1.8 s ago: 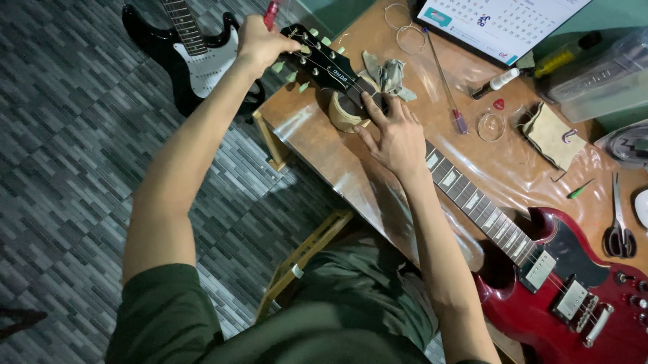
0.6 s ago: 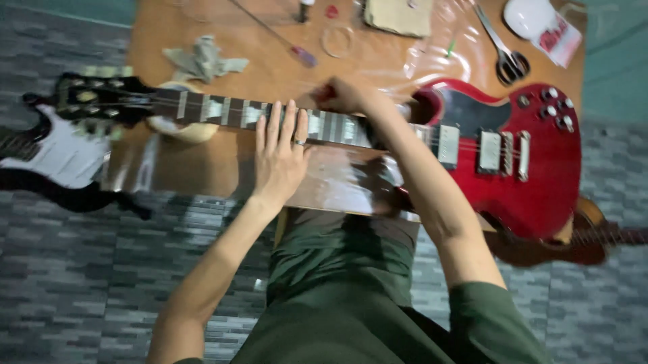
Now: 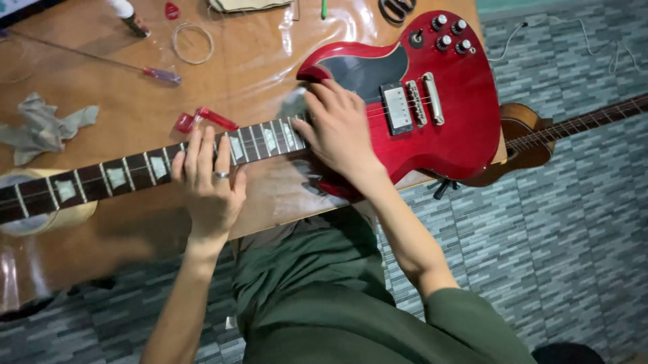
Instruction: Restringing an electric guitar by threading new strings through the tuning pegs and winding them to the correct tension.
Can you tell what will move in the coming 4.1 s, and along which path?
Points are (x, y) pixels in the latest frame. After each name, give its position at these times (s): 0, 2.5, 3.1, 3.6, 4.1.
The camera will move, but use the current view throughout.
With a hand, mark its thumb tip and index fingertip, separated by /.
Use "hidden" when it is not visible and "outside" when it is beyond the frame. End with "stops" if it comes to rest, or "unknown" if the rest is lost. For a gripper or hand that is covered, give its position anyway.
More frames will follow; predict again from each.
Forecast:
left hand: (248, 164)/(227, 137) outside outside unknown
right hand: (294, 123)/(302, 98) (349, 120)/(354, 104) (355, 126)/(362, 109) (349, 122)/(369, 97) (349, 115)/(365, 95)

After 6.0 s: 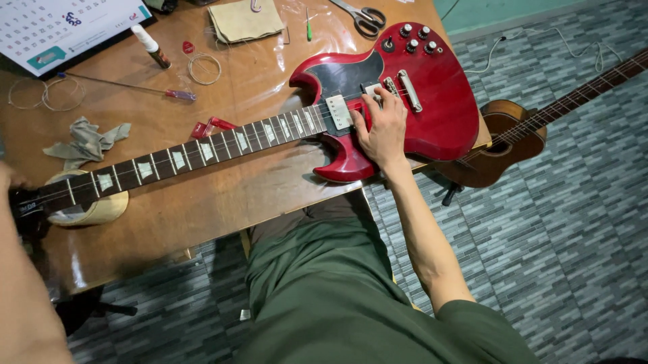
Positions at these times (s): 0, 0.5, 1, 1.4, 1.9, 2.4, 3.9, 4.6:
right hand: (352, 112)/(364, 97) (355, 118)/(358, 100) (351, 113)/(357, 95) (348, 108)/(362, 86) (351, 106)/(359, 90) (358, 117)/(359, 107) outside outside

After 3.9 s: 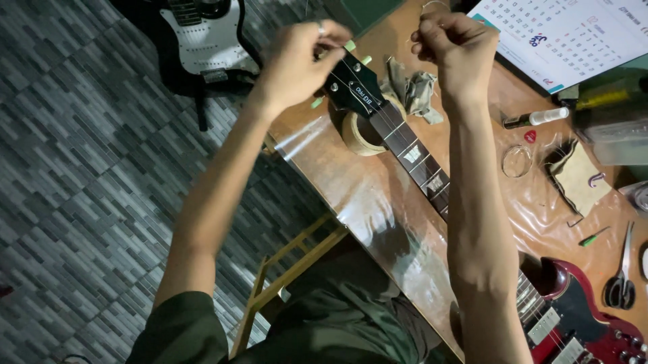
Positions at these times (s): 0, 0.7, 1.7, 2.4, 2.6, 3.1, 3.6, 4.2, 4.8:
thin metal guitar string: (429, 10) (393, 39) (401, 74) (402, 52) (413, 61) (377, 63) (368, 51) stops
left hand: (341, 55)/(350, 39) (370, 42)/(374, 40) (382, 50)/(376, 42) (391, 36)/(392, 27) (424, 49)/(406, 49) (365, 51)/(363, 47) (363, 52)/(353, 52) (364, 42)/(357, 47) (368, 43)/(361, 46)
right hand: (423, 23)/(419, 30) (409, 39)/(413, 30) (399, 96)/(399, 104) (408, 70)/(406, 73) (407, 73)/(404, 76) (384, 77)/(387, 81) (390, 36)/(382, 45) (381, 46)/(384, 44) (378, 53)/(372, 60)

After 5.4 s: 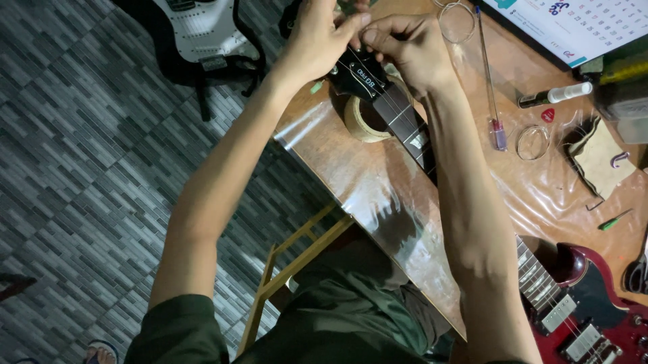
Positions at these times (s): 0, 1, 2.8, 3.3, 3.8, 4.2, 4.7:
thin metal guitar string: (363, 30) (365, 33) (366, 30) (377, 29) (371, 28) stops
left hand: (368, 19)/(362, 8) (327, 14)/(329, 18) (340, 5)/(335, 18) (373, 39)/(369, 29) (357, 35)/(361, 31) (358, 35)/(358, 29) (368, 27)/(358, 26)
right hand: (362, 35)/(364, 40) (376, 33)/(374, 42) (375, 27)/(376, 32) (384, 31)/(373, 33) (376, 31)/(370, 36) (373, 32)/(368, 34) (373, 25)/(373, 33)

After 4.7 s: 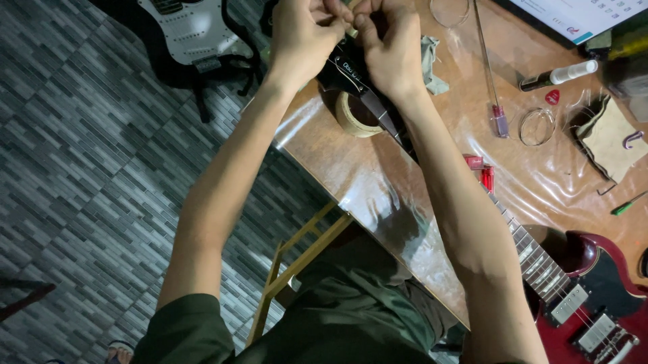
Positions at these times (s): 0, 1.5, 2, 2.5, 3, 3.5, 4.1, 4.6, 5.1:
left hand: (353, 18)/(342, 19) (353, 16)/(352, 13) (357, 17)/(355, 15) (353, 20)/(347, 26) (349, 10)/outside (359, 23)/(348, 20) outside/(297, 16) (347, 28)/(325, 5) (337, 29)/(335, 26)
right hand: (358, 16)/(358, 25) (362, 15)/(357, 24) (360, 13)/(363, 26) (366, 22)/(357, 19) (354, 20)/(354, 27) (360, 17)/(360, 24) (353, 24)/(351, 35) (361, 24)/(352, 25) (351, 29)/(348, 26)

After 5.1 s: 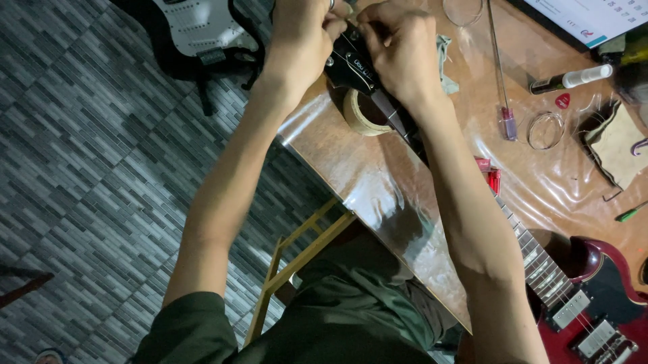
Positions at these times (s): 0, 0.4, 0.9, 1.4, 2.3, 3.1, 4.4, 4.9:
thin metal guitar string: (354, 22) (354, 21) (352, 32) (355, 15) (366, 15) (362, 16) (363, 15) (375, 21)
left hand: (347, 24)/(346, 21) (355, 23)/(351, 15) (345, 22)/(340, 19) (340, 11)/(337, 15) (359, 20)/(353, 10) (352, 17)/(349, 16) (358, 15)/(357, 12) (373, 25)/(360, 15)
right hand: (363, 24)/(359, 21) (357, 24)/(355, 25) (372, 40)/(368, 17) (364, 21)/(357, 21) (370, 17)/(366, 27) (369, 22)/(367, 26) (363, 17)/(368, 28) (359, 18)/(360, 26)

